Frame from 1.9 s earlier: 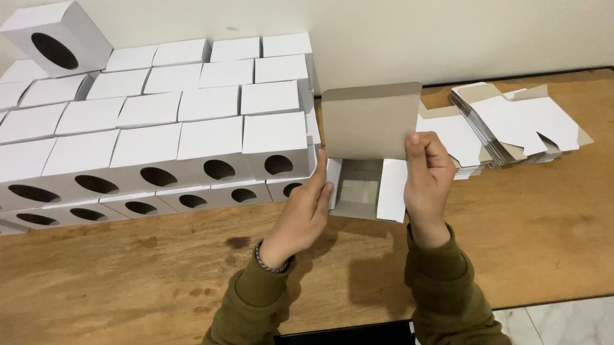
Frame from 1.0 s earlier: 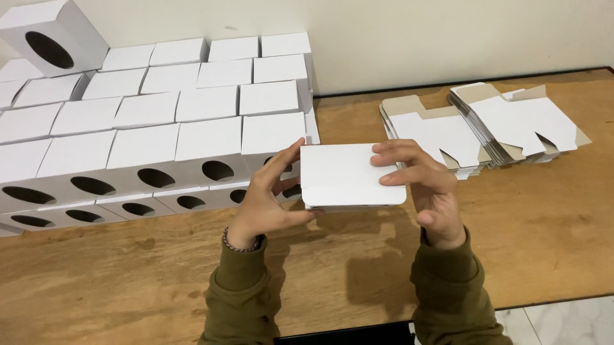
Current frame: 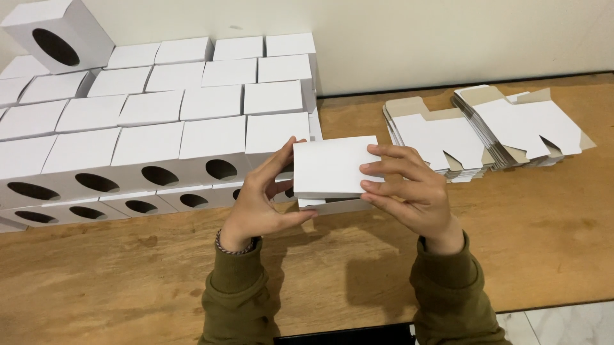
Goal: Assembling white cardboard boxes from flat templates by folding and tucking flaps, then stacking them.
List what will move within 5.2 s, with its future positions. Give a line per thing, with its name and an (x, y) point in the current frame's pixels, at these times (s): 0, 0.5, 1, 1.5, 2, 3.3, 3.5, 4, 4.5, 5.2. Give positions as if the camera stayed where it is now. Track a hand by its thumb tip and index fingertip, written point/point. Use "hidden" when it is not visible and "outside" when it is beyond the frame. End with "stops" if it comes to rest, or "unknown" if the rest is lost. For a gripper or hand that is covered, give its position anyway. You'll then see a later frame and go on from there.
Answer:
white cardboard box with oval window: (340, 172) (343, 177) (340, 174) (366, 154) (312, 151) (101, 25) (102, 23) (110, 29) stops
white cardboard box template with oval window: (439, 138) (439, 138) (439, 138) (439, 138) (439, 138) (439, 138) (439, 138) (439, 138) (439, 138) (425, 137)
left hand: (315, 217)/(294, 137) (322, 219)/(311, 145) (324, 216)/(320, 161) (325, 196)/(311, 158) (273, 172)/(267, 154) (92, 44)/(95, 47) (91, 40)/(96, 47) (88, 46)/(94, 44) (366, 59)/(369, 60) (436, 159)/(418, 141)
right hand: (361, 194)/(363, 189) (356, 208)/(352, 197) (331, 213)/(323, 199) (362, 195)/(396, 160) (383, 174)/(397, 133) (127, 50)/(123, 45) (128, 48)/(116, 43) (139, 51)/(152, 22) (406, 99)/(408, 83) (452, 159)/(460, 152)

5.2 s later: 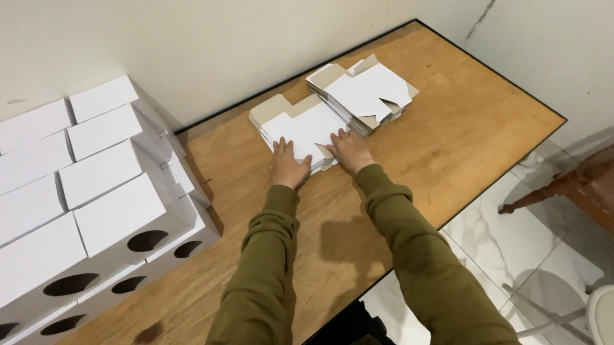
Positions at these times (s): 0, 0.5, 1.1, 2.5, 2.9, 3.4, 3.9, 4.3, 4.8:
white cardboard box template with oval window: (303, 129) (294, 107) (155, 172) (159, 183) (181, 178) (176, 207) (198, 212) (197, 218) (217, 207)
left hand: (310, 155)/(291, 142) (309, 129)/(271, 113) (162, 265)/(144, 229) (141, 297)/(127, 291) (150, 298)/(153, 284) (141, 297)/(137, 293) (140, 309)/(133, 306) (140, 299)/(139, 301) (186, 277)/(175, 288)
right hand: (328, 145)/(332, 135) (328, 122)/(330, 118) (209, 230)/(236, 181) (235, 224)/(207, 223) (225, 237)/(214, 230) (209, 248)/(205, 248) (221, 252)/(210, 259) (213, 274)/(212, 258) (262, 236)/(227, 217)

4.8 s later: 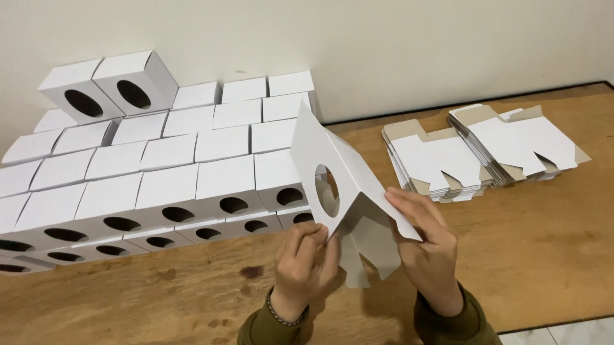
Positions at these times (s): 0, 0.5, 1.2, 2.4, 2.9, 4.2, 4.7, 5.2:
white cardboard box template with oval window: (350, 192) (338, 201) (320, 209) (359, 217) (363, 198) (357, 196) (369, 214) (370, 220)
left hand: (332, 232)/(324, 237) (320, 238)/(294, 219) (325, 268)/(294, 228) (331, 310)/(347, 259) (350, 260)/(331, 231) (320, 234)/(319, 239) (329, 243)/(327, 215) (317, 254)/(343, 238)
right hand: (404, 227)/(389, 197) (384, 232)/(384, 234) (388, 260)/(372, 265) (387, 254)/(398, 236) (370, 239)/(376, 234) (353, 287)/(377, 204) (403, 233)/(397, 228) (415, 239)/(402, 248)

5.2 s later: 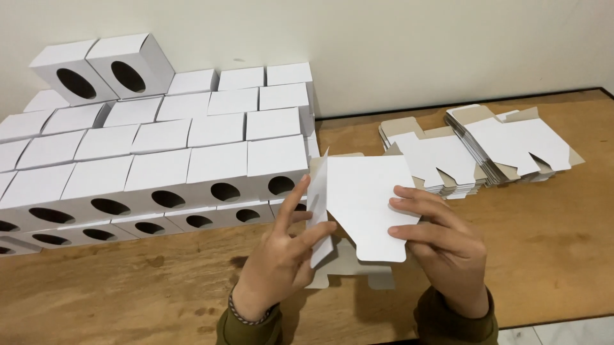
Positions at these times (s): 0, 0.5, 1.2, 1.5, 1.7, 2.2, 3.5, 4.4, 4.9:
white cardboard box template with oval window: (363, 206) (362, 202) (344, 181) (333, 177) (329, 176) (332, 177) (345, 197) (348, 229) (342, 211)
left hand: (308, 240)/(334, 222) (328, 247)/(330, 228) (331, 236)/(331, 220) (319, 228)/(316, 230) (318, 234)/(316, 239) (323, 233)/(318, 235) (337, 238)/(333, 218) (326, 262)/(338, 233) (329, 253)/(347, 231)
right hand: (407, 226)/(393, 234) (372, 234)/(388, 231) (352, 225)/(349, 223) (353, 218)/(349, 212) (357, 215)/(354, 215) (371, 212)/(363, 213) (385, 240)/(384, 236) (379, 237)/(369, 237) (383, 247)/(352, 228)

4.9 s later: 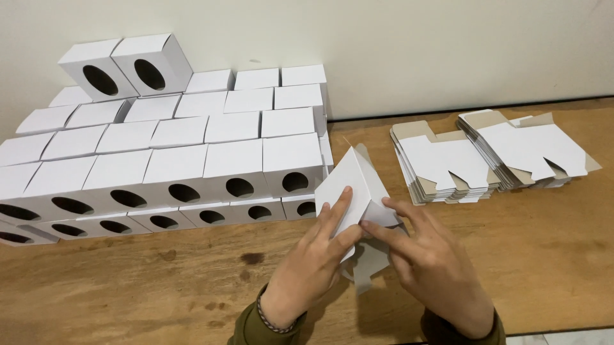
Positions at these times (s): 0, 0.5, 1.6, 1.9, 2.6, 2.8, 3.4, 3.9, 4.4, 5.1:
white cardboard box template with oval window: (357, 206) (366, 203) (351, 181) (365, 172) (356, 165) (390, 179) (388, 199) (379, 197) (393, 193) (396, 183)
left hand: (343, 248)/(363, 226) (350, 263)/(377, 253) (348, 215)/(348, 205) (360, 218)/(360, 209) (328, 209)/(324, 208) (361, 219)/(344, 195) (382, 241)/(353, 204) (334, 235)/(352, 223) (356, 250)/(376, 242) (362, 223)/(367, 220)
right hand: (397, 243)/(367, 223) (392, 227)/(402, 212) (361, 210)/(357, 211) (384, 212)/(371, 210) (413, 222)/(403, 189) (417, 216)/(429, 206) (402, 234)/(409, 231) (437, 244)/(430, 237) (434, 250)/(425, 246) (424, 216)/(428, 229)

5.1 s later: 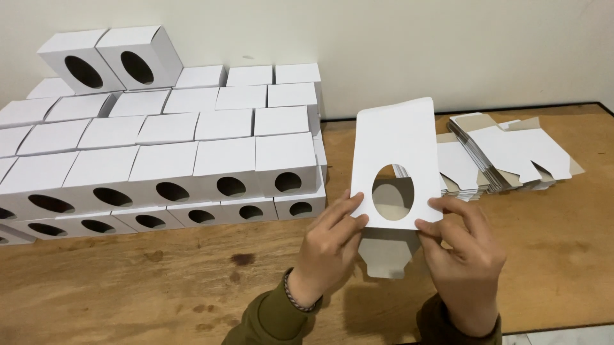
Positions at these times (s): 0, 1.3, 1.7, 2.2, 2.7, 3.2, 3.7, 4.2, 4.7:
white cardboard box template with oval window: (394, 184) (393, 212) (389, 211) (385, 208) (366, 195) (357, 196) (363, 195) (365, 195) (374, 196)
left hand: (360, 224)/(365, 221) (382, 221)/(364, 200) (365, 213)/(360, 189) (365, 212)/(363, 193) (357, 200)/(349, 180) (357, 202)/(347, 181) (357, 201)/(350, 182) (363, 210)/(347, 177) (364, 205)/(346, 173)
right hand: (422, 218)/(427, 231) (423, 223)/(420, 213) (437, 235)/(412, 222) (417, 249)/(405, 223) (407, 219)/(393, 202) (394, 212)/(382, 199) (394, 208)/(383, 201) (400, 214)/(387, 198) (413, 209)/(407, 211)

